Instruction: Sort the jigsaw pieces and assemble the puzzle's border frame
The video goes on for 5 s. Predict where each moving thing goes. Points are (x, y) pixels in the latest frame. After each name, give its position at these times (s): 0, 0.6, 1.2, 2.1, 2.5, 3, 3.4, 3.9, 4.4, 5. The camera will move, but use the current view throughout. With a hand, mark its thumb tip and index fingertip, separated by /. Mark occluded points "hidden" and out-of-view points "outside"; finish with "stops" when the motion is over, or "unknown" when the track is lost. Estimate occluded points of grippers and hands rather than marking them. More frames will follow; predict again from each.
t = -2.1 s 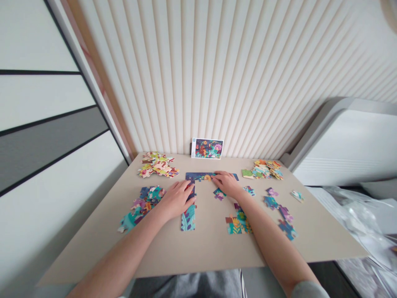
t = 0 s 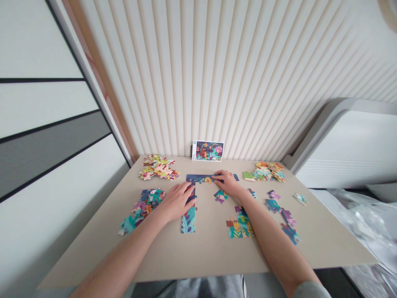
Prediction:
right hand: (215, 181)/(210, 178) (216, 181)/(212, 177) (215, 181)/(212, 180) (217, 182)/(213, 174) (219, 182)/(214, 177) (219, 182)/(215, 176) (220, 181)/(216, 176) (222, 182)/(219, 177) (214, 187)/(209, 183) (219, 184)/(216, 176)

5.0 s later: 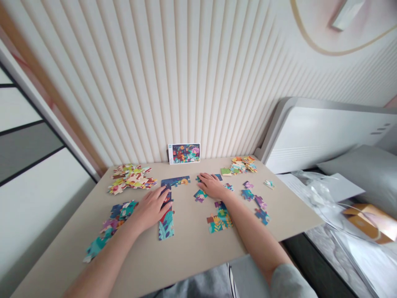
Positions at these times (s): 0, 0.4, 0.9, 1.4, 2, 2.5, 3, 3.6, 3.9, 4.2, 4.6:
blue puzzle piece with a red tab: (262, 216) (262, 216) (262, 216) (262, 216) (262, 216) (262, 216) (262, 216) (263, 220) (259, 218) (203, 182) (199, 180)
teal and blue puzzle piece: (247, 195) (247, 195) (247, 195) (247, 195) (247, 195) (254, 192) (263, 189) (242, 201) stops
left hand: (170, 202)/(170, 190) (169, 204)/(169, 192) (170, 203)/(170, 192) (173, 238)/(180, 219) (168, 241)/(171, 221) (167, 241)/(170, 220) (167, 240)/(170, 221) (167, 240)/(171, 222) stops
right hand: (199, 184)/(196, 177) (202, 182)/(198, 178) (239, 193)/(233, 190) (269, 213)/(266, 209) (260, 196)/(259, 190) unknown

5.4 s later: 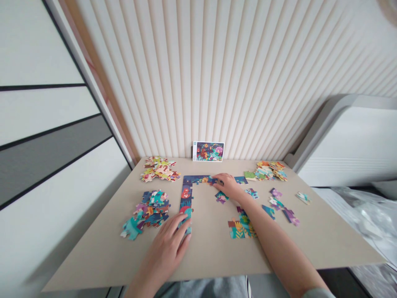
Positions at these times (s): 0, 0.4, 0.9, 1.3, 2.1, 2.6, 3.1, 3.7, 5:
blue puzzle piece with a red tab: (215, 180) (215, 179) (215, 179) (214, 179) (216, 232) stops
teal and blue puzzle piece: (269, 212) (269, 212) (269, 212) (269, 212) (269, 212) (268, 211) (267, 211) (266, 212) (214, 176)
right hand: (215, 185)/(212, 178) (220, 181)/(213, 179) (218, 182)/(211, 180) (218, 181)/(212, 178) (251, 227)/(241, 220) (271, 217)/(265, 214) (274, 217)/(268, 213) (271, 217)/(270, 209) (213, 177)/(215, 174)

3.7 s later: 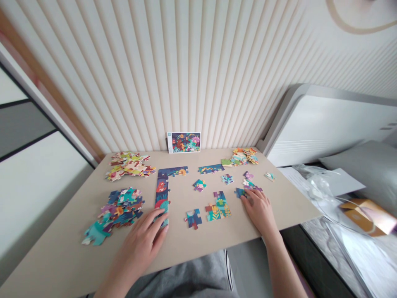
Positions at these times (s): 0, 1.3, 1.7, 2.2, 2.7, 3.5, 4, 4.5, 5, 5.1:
teal and blue puzzle piece: (240, 193) (192, 166) stops
right hand: (244, 197)/(243, 190) (191, 168)/(193, 164) (197, 171)/(194, 168) (193, 172)/(189, 169) (192, 172)/(187, 172) (206, 174)/(202, 167) (203, 171)/(200, 167) (203, 171)/(197, 170) (205, 170)/(200, 168) (213, 166)/(208, 164)

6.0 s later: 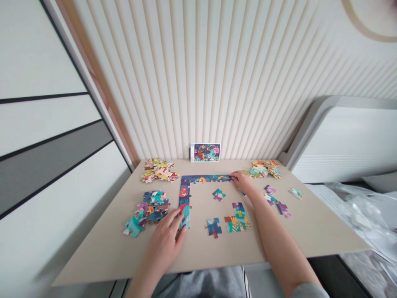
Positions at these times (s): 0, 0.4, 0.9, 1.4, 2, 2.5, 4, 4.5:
right hand: (233, 178)/(229, 177) (234, 178)/(229, 176) (237, 177)/(231, 177) (239, 177)/(232, 175) (232, 218)/(225, 215) stops

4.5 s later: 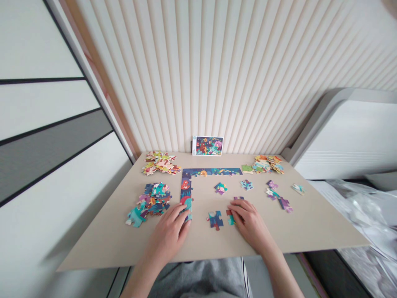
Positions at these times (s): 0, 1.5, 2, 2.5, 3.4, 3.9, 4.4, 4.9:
purple puzzle piece: (285, 204) (283, 203) (271, 206) (269, 207) (263, 209) stops
right hand: (235, 212)/(226, 208) (283, 212)/(284, 208) (278, 216)/(276, 207) (280, 214)/(275, 207) (265, 220)/(263, 209) (269, 219)/(264, 209) stops

